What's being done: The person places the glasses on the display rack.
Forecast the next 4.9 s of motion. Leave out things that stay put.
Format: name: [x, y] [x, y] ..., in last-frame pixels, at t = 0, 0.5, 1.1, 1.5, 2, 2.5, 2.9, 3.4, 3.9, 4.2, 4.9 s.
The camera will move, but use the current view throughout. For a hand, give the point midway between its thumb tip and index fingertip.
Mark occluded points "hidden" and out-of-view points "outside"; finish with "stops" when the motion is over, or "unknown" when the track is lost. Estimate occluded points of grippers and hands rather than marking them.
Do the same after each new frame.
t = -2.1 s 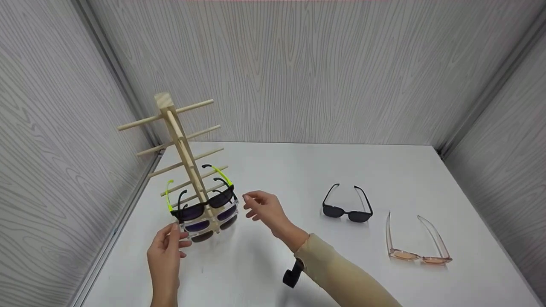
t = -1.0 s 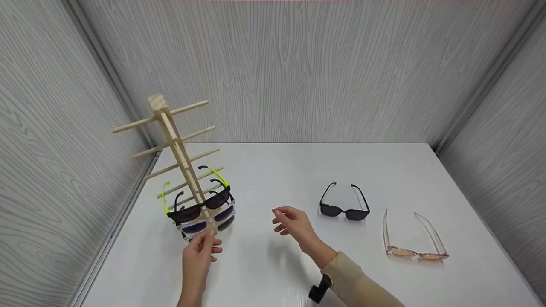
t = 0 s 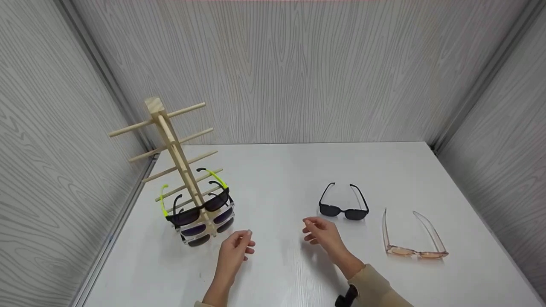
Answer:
left hand: [247, 227] [263, 225] [275, 222] [285, 220] [299, 215] [307, 208] [312, 204] [314, 201] [318, 202] [317, 202] [311, 205]
right hand: [301, 218] [316, 220] [333, 218] [345, 217] [357, 215] [363, 211] [363, 209] [363, 207] [361, 207] [361, 207] [355, 209]

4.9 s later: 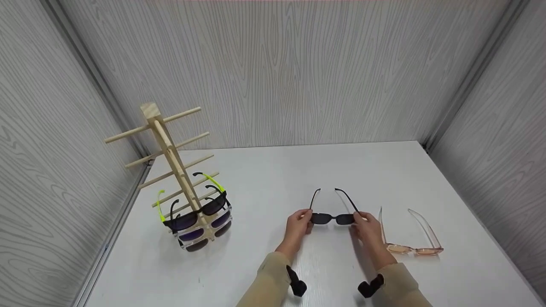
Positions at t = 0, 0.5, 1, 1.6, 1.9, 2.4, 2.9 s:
black sunglasses: [334, 217] [328, 217] [322, 217] [314, 220] [311, 220] [304, 217] [297, 212]
left hand: [308, 206] [302, 207] [295, 208] [286, 212] [282, 213] [274, 212] [265, 210]
right hand: [352, 209] [346, 208] [340, 207] [333, 208] [330, 207] [323, 203] [316, 197]

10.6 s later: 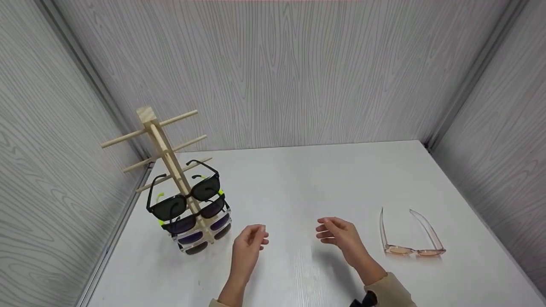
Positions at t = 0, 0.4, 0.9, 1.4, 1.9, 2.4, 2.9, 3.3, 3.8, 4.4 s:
left hand: [261, 222] [275, 223] [297, 226] [315, 224] [341, 226] [352, 233] [370, 240] [374, 238] [380, 240] [385, 242]
right hand: [316, 216] [338, 216] [367, 217] [398, 218] [439, 219] [463, 234] [457, 246] [445, 245] [438, 243] [437, 243]

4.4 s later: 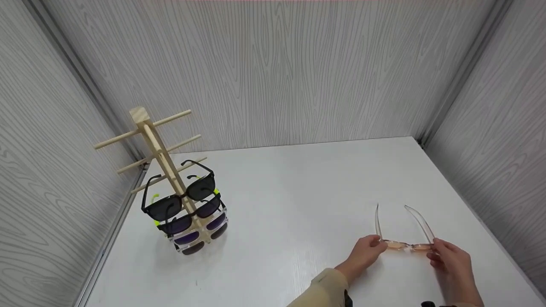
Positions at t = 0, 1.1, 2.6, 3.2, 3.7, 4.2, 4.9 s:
translucent pink glasses: [409, 246] [398, 240] [360, 229] [345, 228] [332, 226] [326, 221] [317, 211]
left hand: [380, 237] [368, 227] [330, 216] [314, 215] [301, 215] [294, 212] [283, 202]
right hand: [431, 237] [422, 230] [383, 219] [368, 218] [354, 215] [349, 209] [340, 195]

